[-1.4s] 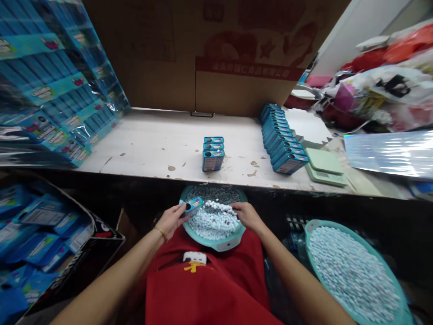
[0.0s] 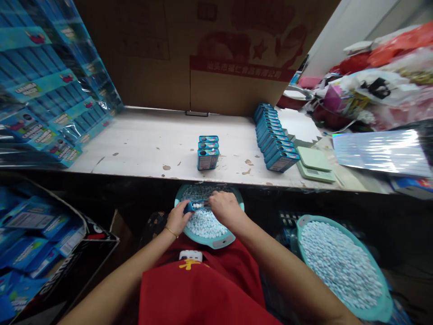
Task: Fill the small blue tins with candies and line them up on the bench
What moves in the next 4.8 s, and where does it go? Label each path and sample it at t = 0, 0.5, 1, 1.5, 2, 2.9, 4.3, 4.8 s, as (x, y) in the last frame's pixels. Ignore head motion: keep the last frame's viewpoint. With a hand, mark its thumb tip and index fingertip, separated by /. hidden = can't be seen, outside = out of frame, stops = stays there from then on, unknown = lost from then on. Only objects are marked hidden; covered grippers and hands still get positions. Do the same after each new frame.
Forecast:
small blue candy tin: (194, 207) (179, 203) (186, 203) (190, 205) (186, 202) (193, 204) (193, 207) (187, 206)
long metal scoop: (205, 204) (207, 213) (212, 205) (204, 203) (211, 213) (202, 202) (200, 204) (215, 211)
left hand: (193, 212)/(192, 202) (174, 208)/(172, 198) (181, 207)/(180, 198) (188, 210)/(189, 200) (180, 207)/(180, 198) (186, 210)/(187, 200) (185, 213)/(188, 202) (179, 213)/(179, 202)
right hand: (217, 200)/(214, 204) (215, 215)/(209, 213) (227, 206)/(218, 205) (216, 202)/(213, 206) (222, 214)/(216, 214) (215, 202)/(212, 205) (209, 205)/(206, 208) (226, 213)/(220, 213)

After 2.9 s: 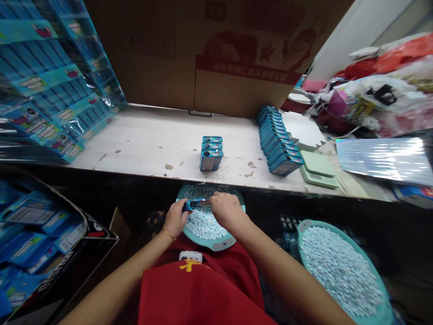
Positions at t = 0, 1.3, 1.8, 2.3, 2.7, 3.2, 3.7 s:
small blue candy tin: (194, 205) (194, 208) (188, 207) (180, 203) (196, 209) stops
long metal scoop: (204, 203) (203, 205) (216, 212) (207, 208) (208, 207) (206, 208) (221, 205)
left hand: (187, 211)/(189, 201) (186, 213)/(189, 203) (181, 214)/(181, 203) (177, 209)/(174, 201) (189, 215)/(191, 204) (186, 215)/(189, 204) (193, 214)/(192, 205)
right hand: (218, 204)/(214, 207) (212, 207)/(208, 209) (228, 215)/(221, 215) (221, 211)/(215, 210) (220, 207)/(215, 211) (222, 209)/(217, 212) (239, 210)/(229, 205)

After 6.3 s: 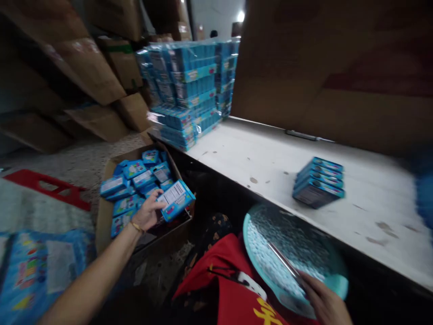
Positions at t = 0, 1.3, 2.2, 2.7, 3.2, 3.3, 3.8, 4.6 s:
small blue candy tin: (175, 200) (266, 224) (265, 222) (261, 217) (275, 232) (269, 226) (259, 216) (277, 232)
long metal scoop: (284, 261) (297, 237) (304, 251) (294, 242) (297, 235) (301, 234) (278, 247) hidden
left hand: (166, 203)/(167, 191) (265, 231)/(267, 218) (260, 227)/(262, 216) (260, 224)/(259, 212) (264, 235)/(275, 226) (263, 231)/(269, 221) (258, 224)/(255, 211) (265, 235)/(276, 226)
right hand: (301, 281)/(292, 272) (323, 255)/(307, 246) (325, 266)/(313, 261) (316, 262)/(302, 249) (315, 245)/(304, 241) (328, 251)/(315, 247) (283, 250)/(274, 242) unknown

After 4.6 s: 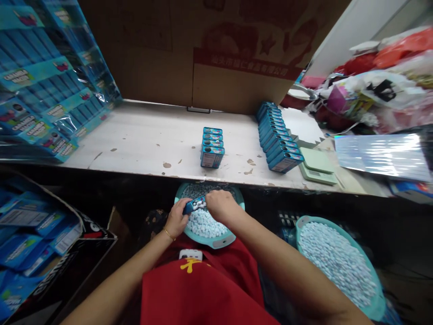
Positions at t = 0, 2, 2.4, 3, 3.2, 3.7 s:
small blue candy tin: (194, 206) (179, 206) (177, 202) (192, 208) (189, 207) (188, 210)
long metal scoop: hidden (205, 213) (207, 206) (202, 204) (208, 207) (210, 208)
left hand: (186, 214)/(192, 201) (177, 212)/(175, 202) (178, 209)/(174, 198) (185, 215)/(190, 203) (184, 215)/(186, 203) (185, 215)/(186, 204)

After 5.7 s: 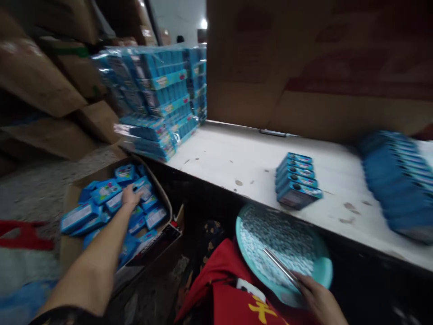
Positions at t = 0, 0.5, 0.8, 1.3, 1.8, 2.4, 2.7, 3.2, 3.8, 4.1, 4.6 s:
small blue candy tin: (141, 190) (199, 208) (242, 232) (263, 229) (264, 230) (253, 224) (262, 229) (272, 236) (258, 226) (254, 223) (270, 234)
long metal scoop: (281, 266) (276, 253) (274, 246) (289, 238) (283, 242) (276, 246) (293, 238) (286, 235) (272, 251) (277, 240) (290, 237)
left hand: (143, 191)/(135, 185) (195, 208)/(186, 198) (244, 233)/(238, 221) (267, 237)/(266, 224) (265, 238)/(266, 226) (255, 233)/(252, 219) (261, 238)/(262, 225) (270, 247)/(270, 231) (259, 234)/(256, 221) (256, 230)/(252, 217) (267, 239)/(269, 227)

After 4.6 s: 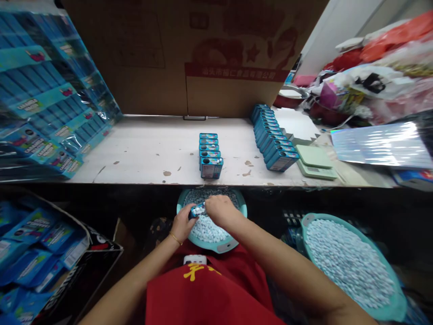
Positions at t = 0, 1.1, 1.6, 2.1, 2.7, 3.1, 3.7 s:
small blue candy tin: (198, 211) (181, 208) (194, 212) (180, 213) (187, 211) (192, 213) (187, 213)
long metal scoop: (203, 208) (208, 213) (200, 207) (206, 222) (207, 208) (200, 210) (221, 215)
left hand: (196, 217)/(196, 205) (183, 213)/(181, 203) (192, 217)/(193, 206) (180, 219)/(179, 208) (189, 216)/(187, 204) (190, 218)/(189, 207) (185, 220)/(185, 206)
right hand: (207, 207)/(205, 209) (222, 219)/(215, 216) (208, 210)/(206, 213) (216, 221)/(211, 221) (224, 210)/(215, 209) (209, 211)/(207, 215) (238, 216)/(230, 215)

